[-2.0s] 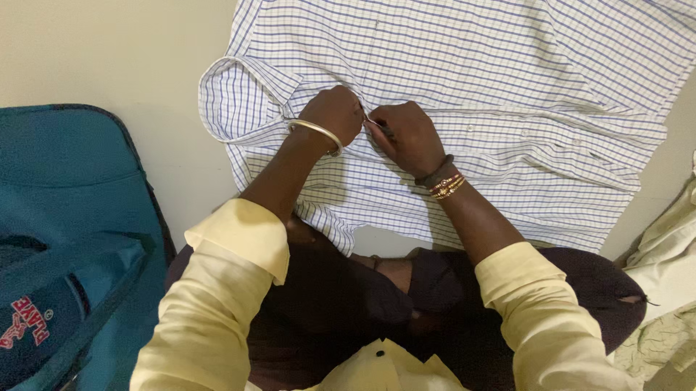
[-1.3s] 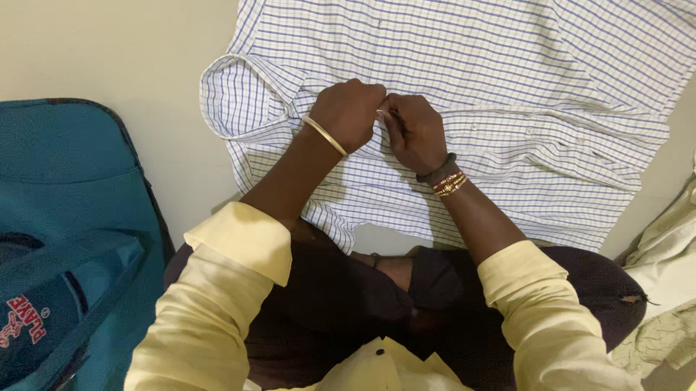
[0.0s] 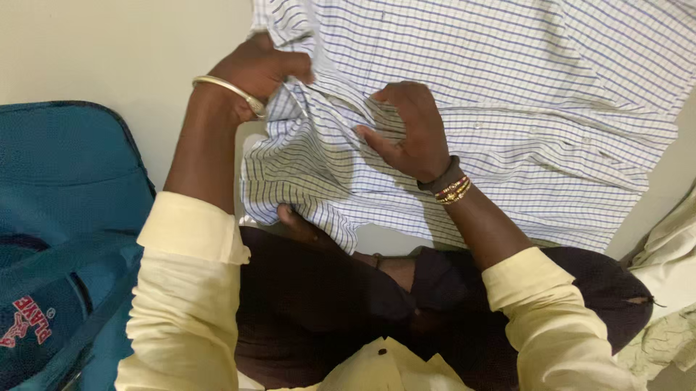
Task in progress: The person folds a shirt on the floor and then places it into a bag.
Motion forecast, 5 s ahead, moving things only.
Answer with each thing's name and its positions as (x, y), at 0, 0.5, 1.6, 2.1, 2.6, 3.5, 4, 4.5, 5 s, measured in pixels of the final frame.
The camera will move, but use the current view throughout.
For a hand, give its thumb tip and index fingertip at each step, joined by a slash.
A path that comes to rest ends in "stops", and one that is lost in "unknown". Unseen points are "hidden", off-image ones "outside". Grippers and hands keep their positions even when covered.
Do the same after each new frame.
white and blue checked shirt: (465, 109) (476, 109) stops
left hand: (308, 67)/(300, 65) (352, 119)/(309, 65) (369, 100)/(329, 62) (364, 98)/(326, 63) (365, 99)/(326, 61) (371, 99)/(329, 72) (343, 85)/(314, 21) (369, 95)/(374, 98) (382, 107)/(387, 86)
right hand: (362, 129)/(378, 99) (383, 113)/(375, 89) (390, 102)/(385, 95) (389, 98)/(387, 96) (387, 103)/(383, 95) (378, 109)/(387, 95) (377, 119)/(384, 106) (386, 109)/(391, 98) (389, 105)/(394, 96)

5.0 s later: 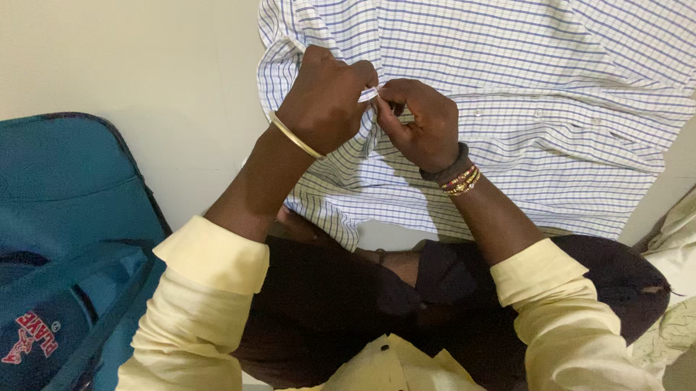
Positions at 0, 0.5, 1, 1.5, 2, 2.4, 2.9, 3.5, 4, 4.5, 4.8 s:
white and blue checked shirt: (471, 102) (471, 100) (471, 95) (464, 99) (448, 87) (441, 75) (441, 73) stops
left hand: (370, 102)/(373, 81) (371, 96)/(374, 82) (315, 45)/(258, 84) (330, 48)/(306, 51) (260, 59)/(240, 56) (239, 45)/(220, 52) (241, 49)/(226, 50) (243, 50)/(222, 56) (243, 53)/(225, 59) (244, 48)/(227, 47) (243, 50)/(224, 52)
right hand: (376, 100)/(382, 90) (382, 99)/(387, 88) (488, 46)/(515, 23) (561, 130)/(615, 116) (682, 109)/(678, 123) (650, 113)/(657, 127) outside outside/(695, 66) (642, 69)/(685, 73) (691, 61)/outside (660, 69)/(673, 87)

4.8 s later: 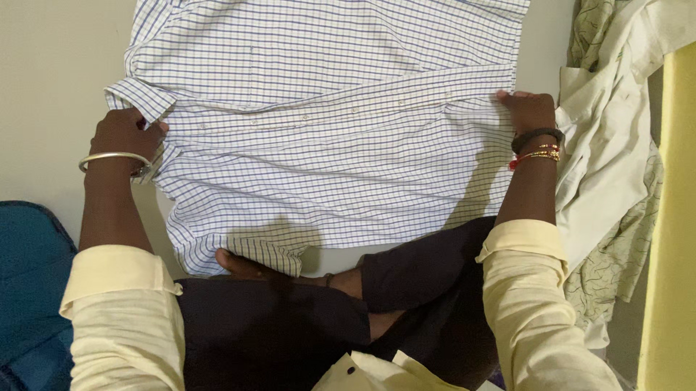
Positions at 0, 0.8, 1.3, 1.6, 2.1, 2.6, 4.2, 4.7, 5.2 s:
white and blue checked shirt: (328, 117) (330, 116) (333, 117) (342, 130) (344, 136) (352, 141) (345, 237) outside (549, 120)
left hand: (167, 129)/(152, 134) (167, 127)/(148, 128) (159, 120)/(144, 129) (180, 136)/(164, 134) (179, 128)/(139, 104) (292, 172)/(287, 152) unknown
right hand: (498, 92)/(514, 103) (524, 88)/(518, 87) (529, 104)/(535, 114) (524, 129)/(542, 126) (495, 132)/(520, 124) (289, 77)/(249, 38) outside outside (468, 342)/(471, 301)

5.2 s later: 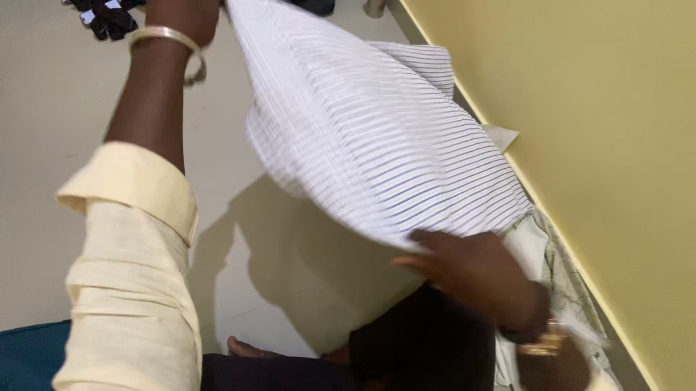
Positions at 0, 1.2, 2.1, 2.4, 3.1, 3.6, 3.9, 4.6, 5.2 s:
white and blue checked shirt: (386, 141) (262, 228) (287, 232) (270, 226) (278, 209) (281, 226) stops
left hand: (209, 12)/(217, 15) (273, 255)/(226, 234) (284, 256)/(237, 239) (268, 257)/(218, 250) (211, 245)/(161, 225) (270, 306)/(228, 256) (300, 314)/(241, 275) (265, 285)/(196, 291) (258, 208)/(233, 200)
right hand: (418, 272)/(412, 249) (330, 267)/(347, 221) (320, 252)/(343, 217) (319, 249)/(339, 214) (296, 248)/(309, 210) (311, 284)/(325, 241) (318, 275)/(339, 232) (331, 248)/(357, 220) (303, 191)/(323, 171)

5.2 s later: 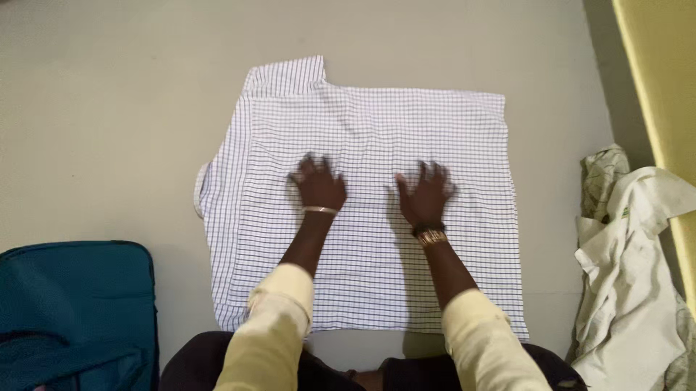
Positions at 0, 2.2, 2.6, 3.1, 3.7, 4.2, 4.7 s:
white and blue checked shirt: (364, 206) (353, 188) (361, 201) stops
left hand: (343, 178)/(322, 159) (266, 1)/outside (362, 114)/(350, 83) (312, 103)/(287, 70) (341, 167)/(327, 146) (307, 243)/(261, 220) (316, 289)/(262, 258)
right hand: (397, 179)/(423, 164) (477, 91)/(508, 73) (467, 106)/(494, 90) (428, 99)/(453, 77) (348, 193)/(353, 167) (467, 251)/(493, 233) (402, 305)/(430, 255)

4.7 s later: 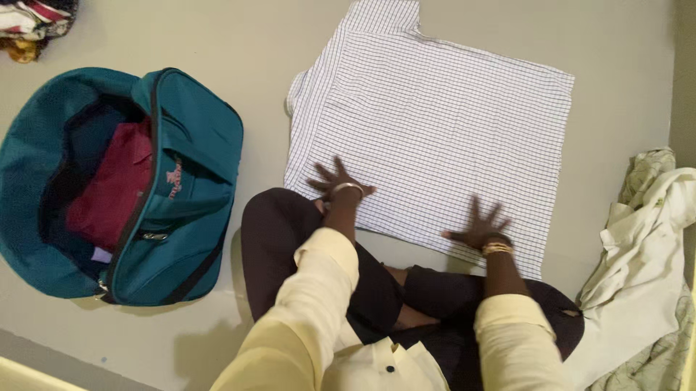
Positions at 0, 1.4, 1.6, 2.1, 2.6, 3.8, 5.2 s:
white and blue checked shirt: (426, 141) (427, 144) (425, 142) (436, 138) (435, 138) (435, 142) (441, 141)
left hand: (379, 190)/(341, 156) (352, 175)/(345, 157) (324, 189)/(322, 175) (342, 136)/(309, 123) (336, 126)/(315, 118) (318, 139)/(322, 131) (308, 154)/(317, 138)
right hand: (444, 230)/(478, 196) (530, 255)/(532, 246) (547, 251)/(550, 245) (555, 211)/(568, 223) (570, 196)/(577, 202) (572, 191)/(572, 187) (562, 234)/(582, 230)

